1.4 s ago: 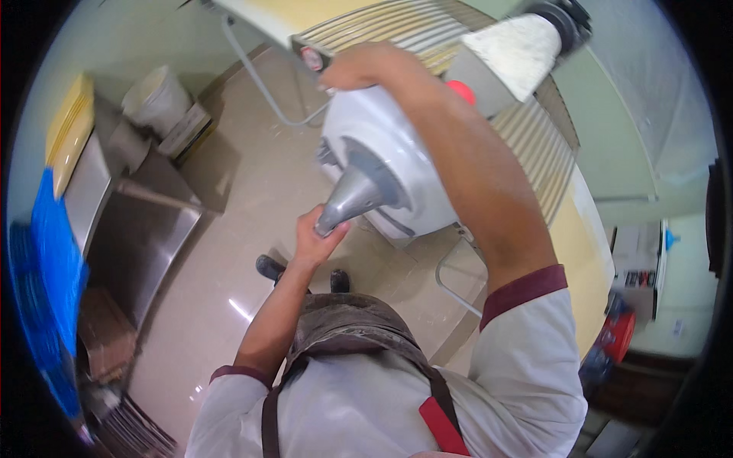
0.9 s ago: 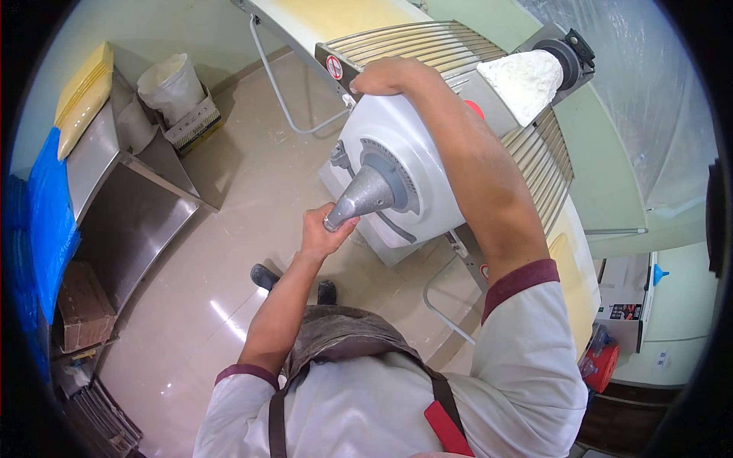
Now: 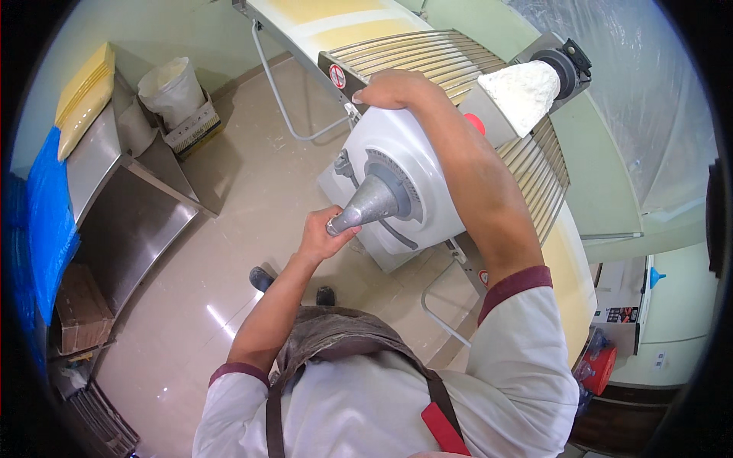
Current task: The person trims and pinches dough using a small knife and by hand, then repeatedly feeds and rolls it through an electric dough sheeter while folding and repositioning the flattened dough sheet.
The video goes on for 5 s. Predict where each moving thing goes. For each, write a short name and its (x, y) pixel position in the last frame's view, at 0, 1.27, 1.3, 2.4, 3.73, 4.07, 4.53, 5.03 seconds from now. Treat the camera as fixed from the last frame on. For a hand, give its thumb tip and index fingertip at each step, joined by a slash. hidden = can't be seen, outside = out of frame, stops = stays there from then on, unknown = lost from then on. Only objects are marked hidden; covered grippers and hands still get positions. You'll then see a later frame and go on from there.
pale yellow dough sheet: (565, 275) (565, 275) (565, 275) (358, 30) (359, 45) (348, 31) (333, 17) (337, 17)
left hand: (357, 229)/(346, 222) (272, 44)/(276, 40) (281, 41)/(286, 35) (324, 6)/(324, 15) (364, 25)/(383, 17) (344, 12)/(361, 5) (373, 13)/(376, 15) (378, 11)/(373, 14)
right hand: (359, 98)/(374, 94) (413, 112)/(420, 103) (417, 116)/(425, 108) (296, 11)/(306, 9) (447, 102)/(474, 111) (494, 219)/(521, 228) (309, 24)/(331, 25) (313, 21)/(317, 24)

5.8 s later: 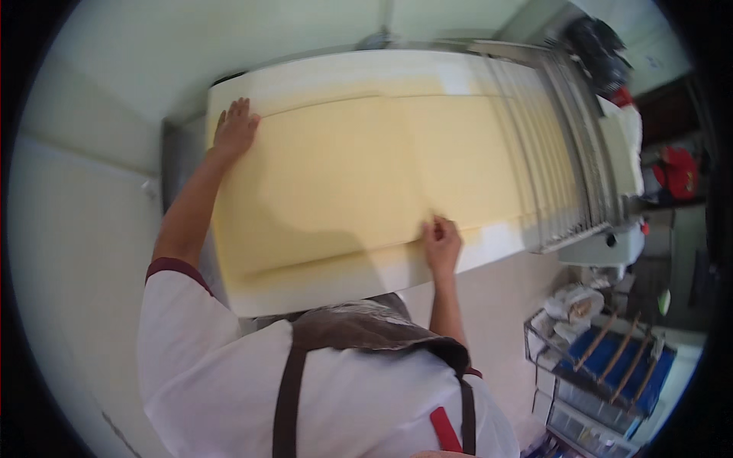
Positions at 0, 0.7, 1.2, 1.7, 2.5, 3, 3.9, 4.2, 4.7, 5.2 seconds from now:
pale yellow dough sheet: (378, 177) (389, 179) (428, 173) (438, 169) (359, 176) (305, 176) (310, 173) (332, 170) (423, 176) (428, 175)
left hand: (258, 118)/(249, 101) (254, 235)/(242, 204) (411, 111)/(410, 83) (465, 111)/(454, 101) (376, 92)/(361, 97) (267, 95)/(282, 89) (250, 226)/(258, 225) (229, 151)/(240, 157) (479, 105)/(460, 101) (427, 101)/(410, 100)
right hand: (425, 224)/(433, 219) (465, 226)/(472, 220) (492, 207)/(511, 203) (497, 209)/(503, 198) (366, 262)/(379, 237) (309, 279)/(302, 274) (279, 258)/(268, 226) (288, 243)/(279, 223) (480, 204)/(482, 196) (467, 219)/(471, 209)

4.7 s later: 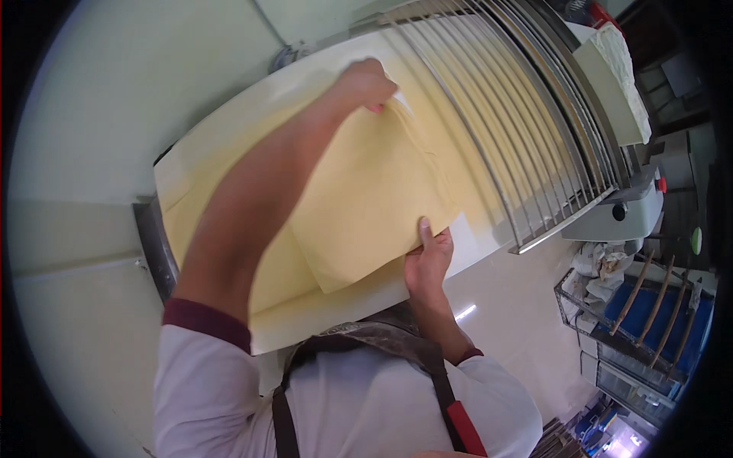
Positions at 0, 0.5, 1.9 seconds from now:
pale yellow dough sheet: (344, 206) (362, 195) (308, 213)
left hand: (396, 94)/(376, 96) (350, 105)/(331, 110) (314, 132)/(303, 128)
right hand: (422, 220)/(428, 206) (422, 233)/(426, 218) (336, 255)/(344, 236)

